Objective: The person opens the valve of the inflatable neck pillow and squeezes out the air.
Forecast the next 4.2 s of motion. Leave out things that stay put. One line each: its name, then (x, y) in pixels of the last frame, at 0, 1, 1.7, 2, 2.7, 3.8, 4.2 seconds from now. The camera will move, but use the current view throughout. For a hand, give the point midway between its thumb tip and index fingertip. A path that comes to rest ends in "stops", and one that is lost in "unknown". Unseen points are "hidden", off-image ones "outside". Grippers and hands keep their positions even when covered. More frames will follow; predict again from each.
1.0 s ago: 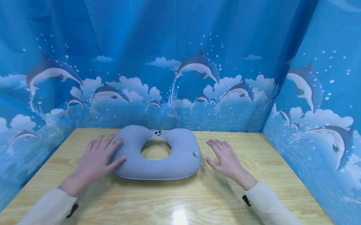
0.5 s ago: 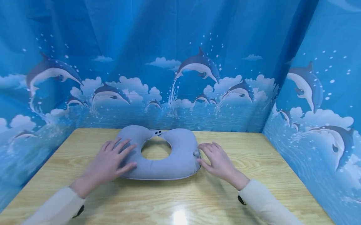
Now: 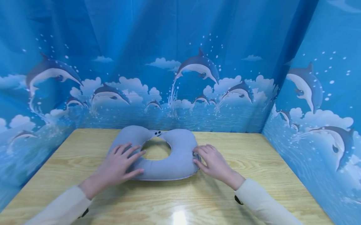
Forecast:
left hand: (144, 162) (147, 168) stops

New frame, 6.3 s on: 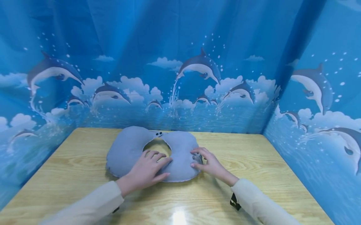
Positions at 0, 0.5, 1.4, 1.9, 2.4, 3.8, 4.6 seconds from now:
left hand: (171, 167) (183, 162) (186, 162) (185, 165) (185, 166) unknown
right hand: (190, 159) (190, 160) (190, 162) (190, 163) (190, 165) (189, 168) (189, 168)

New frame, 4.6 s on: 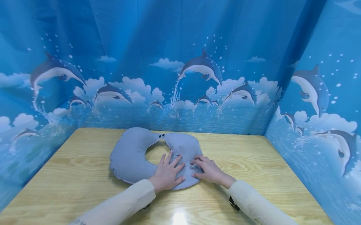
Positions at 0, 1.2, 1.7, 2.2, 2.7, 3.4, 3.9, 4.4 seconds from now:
left hand: (185, 172) (176, 174) (171, 176) (171, 178) (170, 178) (176, 165) (182, 150) (184, 150)

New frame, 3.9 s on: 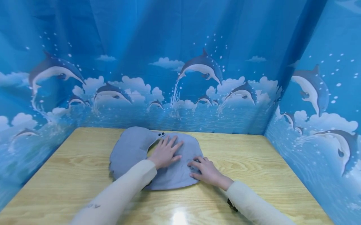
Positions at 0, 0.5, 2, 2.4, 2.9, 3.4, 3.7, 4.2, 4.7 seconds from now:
left hand: (182, 150) (184, 149) (182, 154) (180, 155) (172, 154) (159, 160) (156, 162) (156, 164) (156, 165)

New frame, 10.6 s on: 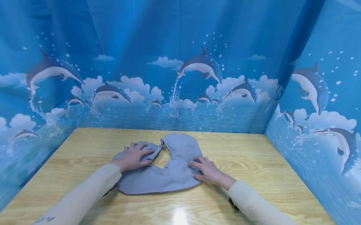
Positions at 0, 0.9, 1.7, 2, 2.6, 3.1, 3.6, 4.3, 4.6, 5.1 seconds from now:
left hand: (153, 156) (152, 154) (153, 156) (150, 158) (141, 169) (142, 169) (143, 169) (146, 166) (148, 168) (149, 171)

